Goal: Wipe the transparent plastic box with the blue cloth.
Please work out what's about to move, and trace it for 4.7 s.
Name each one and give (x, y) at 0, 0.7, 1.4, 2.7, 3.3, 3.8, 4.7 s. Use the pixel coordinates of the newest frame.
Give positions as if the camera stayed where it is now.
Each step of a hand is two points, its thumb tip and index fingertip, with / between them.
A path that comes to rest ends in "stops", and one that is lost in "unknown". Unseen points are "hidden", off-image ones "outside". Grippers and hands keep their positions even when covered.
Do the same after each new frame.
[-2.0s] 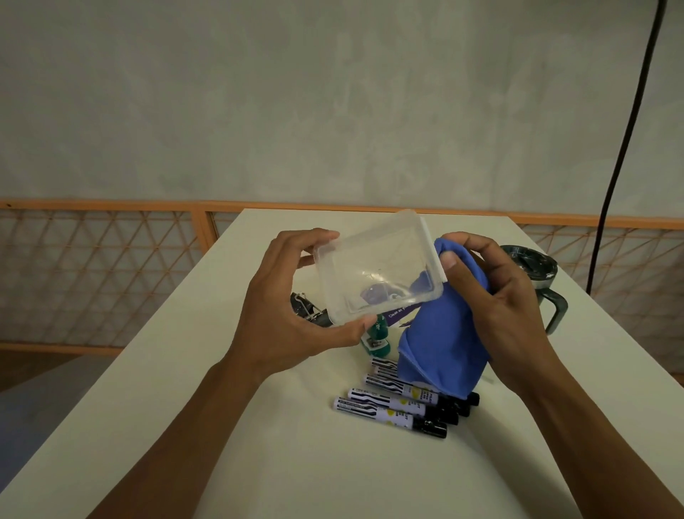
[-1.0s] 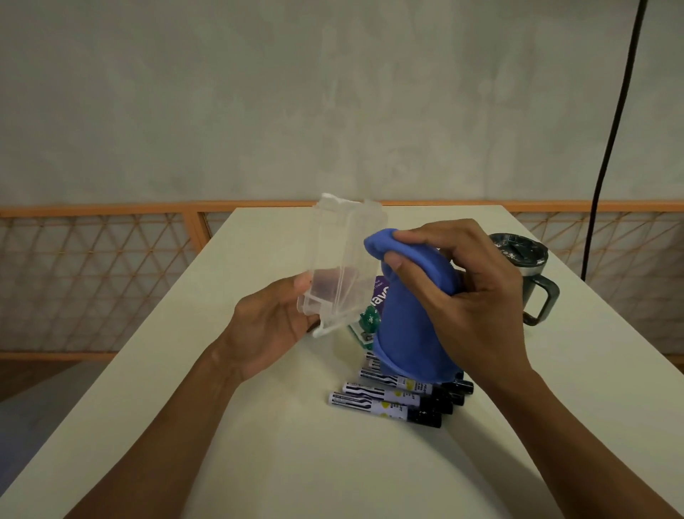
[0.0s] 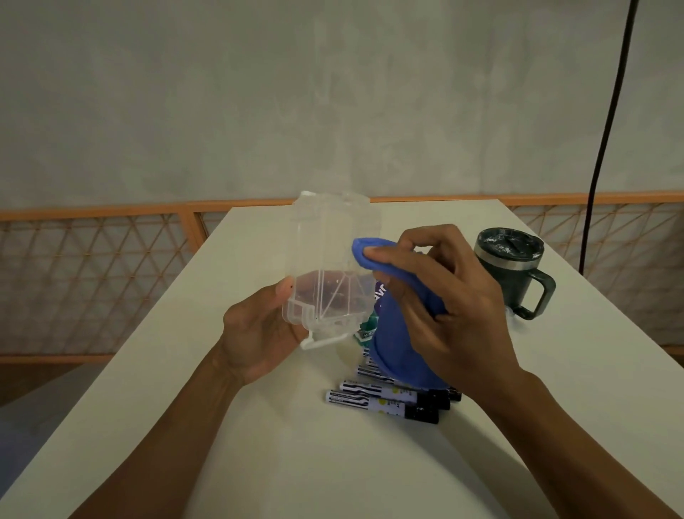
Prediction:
transparent plastic box with white handle: (331, 265) (338, 248) (331, 253) (342, 264) (357, 279) (365, 286) (358, 288)
blue cloth: (400, 319) (381, 335) (405, 335) (417, 312) (394, 299) (380, 318) (379, 288)
left hand: (302, 279)/(342, 277) (318, 279)/(322, 260) (313, 277)/(317, 260) (346, 308)/(298, 229) (359, 319)/(330, 238) (369, 327)/(338, 246) (356, 328)/(334, 245)
right hand: (397, 277)/(384, 244) (373, 309)/(343, 283) (396, 300)/(365, 280) (395, 272)/(397, 246) (382, 288)/(384, 254) (364, 283)/(355, 261) (386, 306)/(363, 295)

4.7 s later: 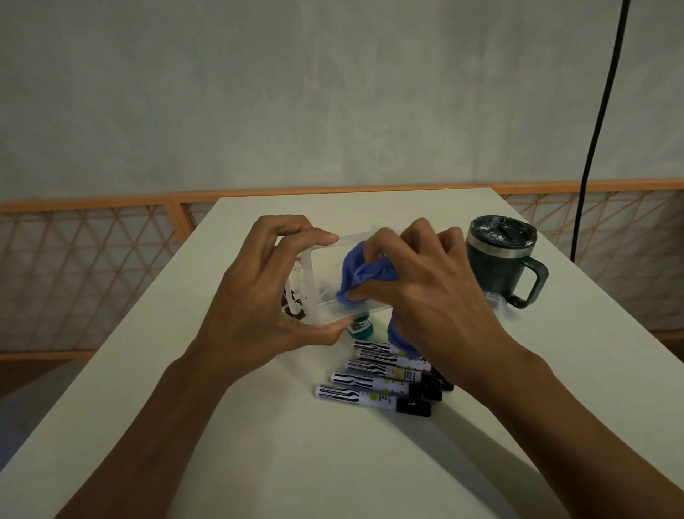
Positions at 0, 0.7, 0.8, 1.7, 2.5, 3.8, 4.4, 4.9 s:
transparent plastic box with white handle: (347, 278) (346, 273) (345, 271) (342, 263) (353, 279) (333, 270) (339, 277) (337, 270)
blue cloth: (370, 278) (365, 269) (367, 273) (379, 276) (365, 298) (374, 260) stops
left hand: (346, 320)/(322, 234) (347, 316)/(314, 230) (345, 315)/(311, 229) (332, 324)/(300, 225) (348, 331)/(319, 242) (341, 319)/(297, 233) (342, 328)/(304, 239) (338, 323)/(298, 233)
right hand: (377, 296)/(354, 285) (374, 309)/(342, 279) (378, 296)/(348, 275) (382, 291)/(364, 270) (394, 316)/(361, 278) (400, 318)/(389, 270) (409, 311)/(387, 264) (383, 271)/(388, 253)

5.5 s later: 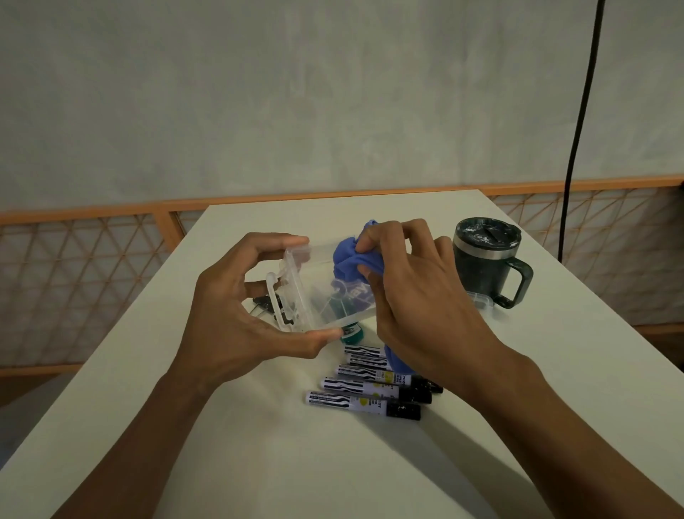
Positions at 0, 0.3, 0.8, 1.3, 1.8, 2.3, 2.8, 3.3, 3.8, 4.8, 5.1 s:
transparent plastic box with white handle: (329, 284) (330, 300) (343, 296) (332, 297) (336, 291) (329, 247) (338, 254) (313, 249) (315, 251) (314, 255) (317, 257)
blue cloth: (357, 263) (335, 272) (383, 259) (349, 280) (377, 301) (445, 257) (410, 278) (402, 269) (392, 296) (392, 291) (387, 300)
left hand: (330, 334)/(301, 244) (338, 342)/(314, 249) (348, 342)/(316, 247) (350, 348)/(311, 252) (335, 343)/(304, 250) (302, 293)/(267, 235) (302, 286)/(284, 242) (292, 261)/(265, 232) (301, 269)/(260, 228) (310, 270)/(261, 224) (314, 272)/(265, 228)
right hand: (378, 290)/(366, 251) (348, 295)/(345, 258) (377, 250)/(402, 241) (340, 289)/(352, 267) (372, 302)/(367, 279) (446, 206)/(471, 187) (407, 231)/(423, 206) (409, 253)/(400, 215) (387, 261)/(394, 235) (381, 264)/(396, 237) (373, 265)/(386, 241)

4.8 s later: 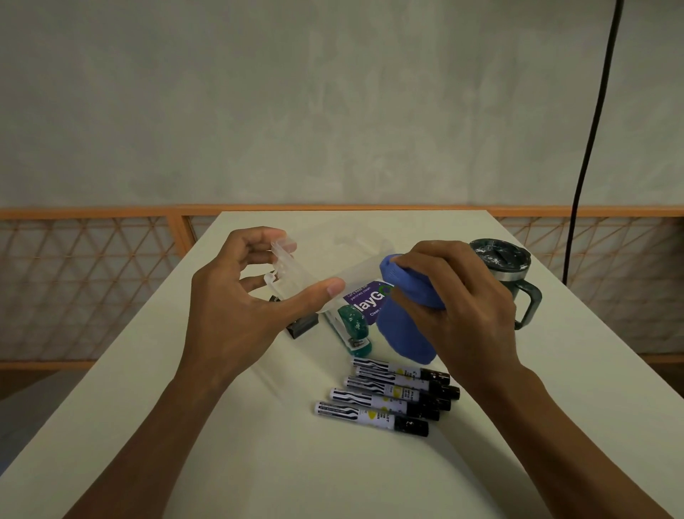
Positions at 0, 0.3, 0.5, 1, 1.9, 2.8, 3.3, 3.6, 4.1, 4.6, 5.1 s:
transparent plastic box with white handle: (333, 268) (336, 270) (334, 270) (337, 273) (334, 267) (330, 269) (299, 252) (225, 234) (187, 273) (187, 278) (191, 277)
blue cloth: (406, 306) (401, 314) (387, 321) (389, 316) (382, 314) (389, 307) (407, 302) (420, 298) (428, 297) stops
left hand: (330, 281)/(284, 235) (334, 284)/(287, 239) (333, 284)/(286, 238) (334, 279)/(288, 243) (334, 288)/(285, 237) (327, 292)/(276, 239) (291, 269)/(250, 237) (239, 254)/(181, 235) (228, 285)/(166, 280) (221, 286)/(163, 289) (222, 285)/(163, 289)
right hand: (397, 280)/(412, 255) (389, 280)/(403, 258) (373, 288)/(384, 262) (377, 287)/(387, 262) (383, 287)/(383, 263) (386, 287)/(392, 268) (415, 265)/(426, 246) (429, 257)/(449, 244) (444, 249)/(464, 240) (452, 247)/(473, 237) (454, 247)/(473, 237)

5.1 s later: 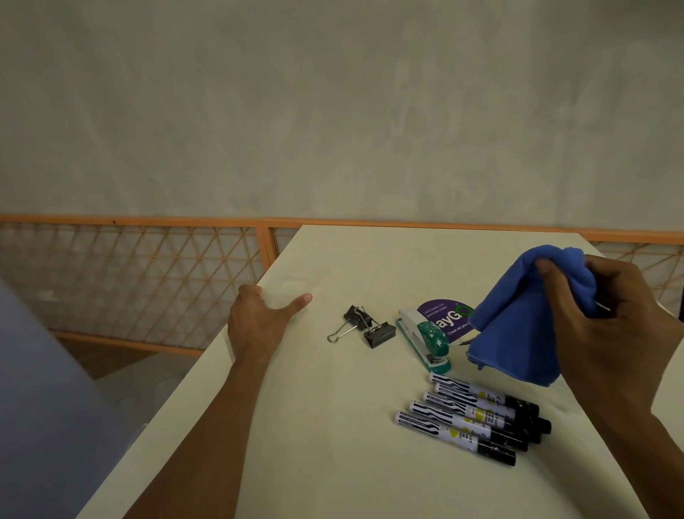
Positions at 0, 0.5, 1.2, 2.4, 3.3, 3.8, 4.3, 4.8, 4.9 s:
transparent plastic box with white handle: (286, 282) (285, 282) (285, 283) (290, 284) (292, 297) stops
blue cloth: (524, 318) (523, 319) (524, 318) (587, 302) (683, 313) outside outside (582, 290) (566, 296)
transparent plastic box: hidden hidden hidden (554, 368) (559, 367) (561, 370) (552, 303) (484, 309) (470, 304)
left hand: (311, 292)/(260, 291) (308, 292)/(260, 291) (307, 292)/(260, 291) (319, 290)/(268, 271) (548, 387)/(536, 317) (552, 384)/(542, 321) (529, 334)/(502, 284) (469, 359)/(445, 278) (457, 350)/(425, 275)
right hand: (555, 272)/(574, 263) (558, 272)/(579, 265) (553, 273)/(579, 264) (630, 248)/(652, 252) outside outside outside (558, 274)/(556, 266) (543, 284)/(541, 264)

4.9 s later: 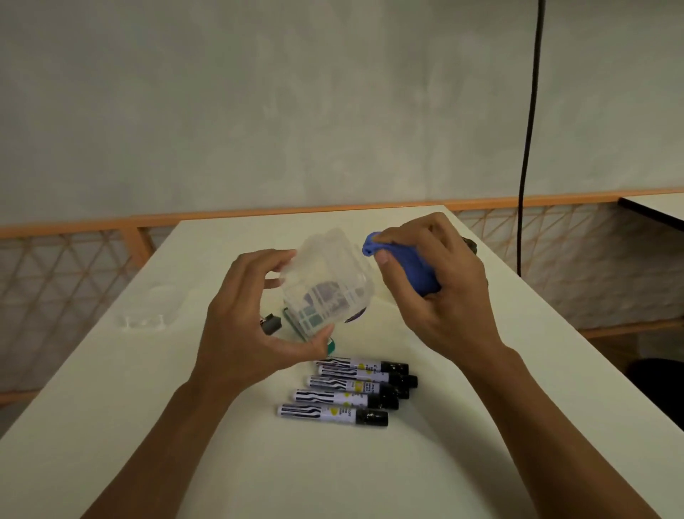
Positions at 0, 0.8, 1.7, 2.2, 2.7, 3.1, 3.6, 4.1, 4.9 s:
blue cloth: (406, 263) (386, 282) (380, 288) (375, 281) (375, 277) (386, 272) (375, 283) (369, 281) (383, 276)
transparent plastic box: (326, 285) (303, 282) (307, 288) (303, 284) (315, 289) (281, 258) (298, 278) (293, 274) (292, 271)
left hand: (326, 331)/(288, 261) (306, 308)/(262, 254) (311, 317)/(269, 260) (309, 317)/(261, 257) (322, 328)/(275, 266) (288, 292)/(248, 248) (299, 303)/(270, 259) (309, 315)/(261, 256) (304, 308)/(253, 247)
right hand: (388, 255)/(385, 236) (362, 290)/(356, 277) (365, 286)/(357, 271) (350, 275)/(346, 257) (352, 274)/(352, 255) (363, 262)/(369, 247) (348, 272)/(353, 253) (344, 276)/(351, 262) (350, 271)/(364, 258)

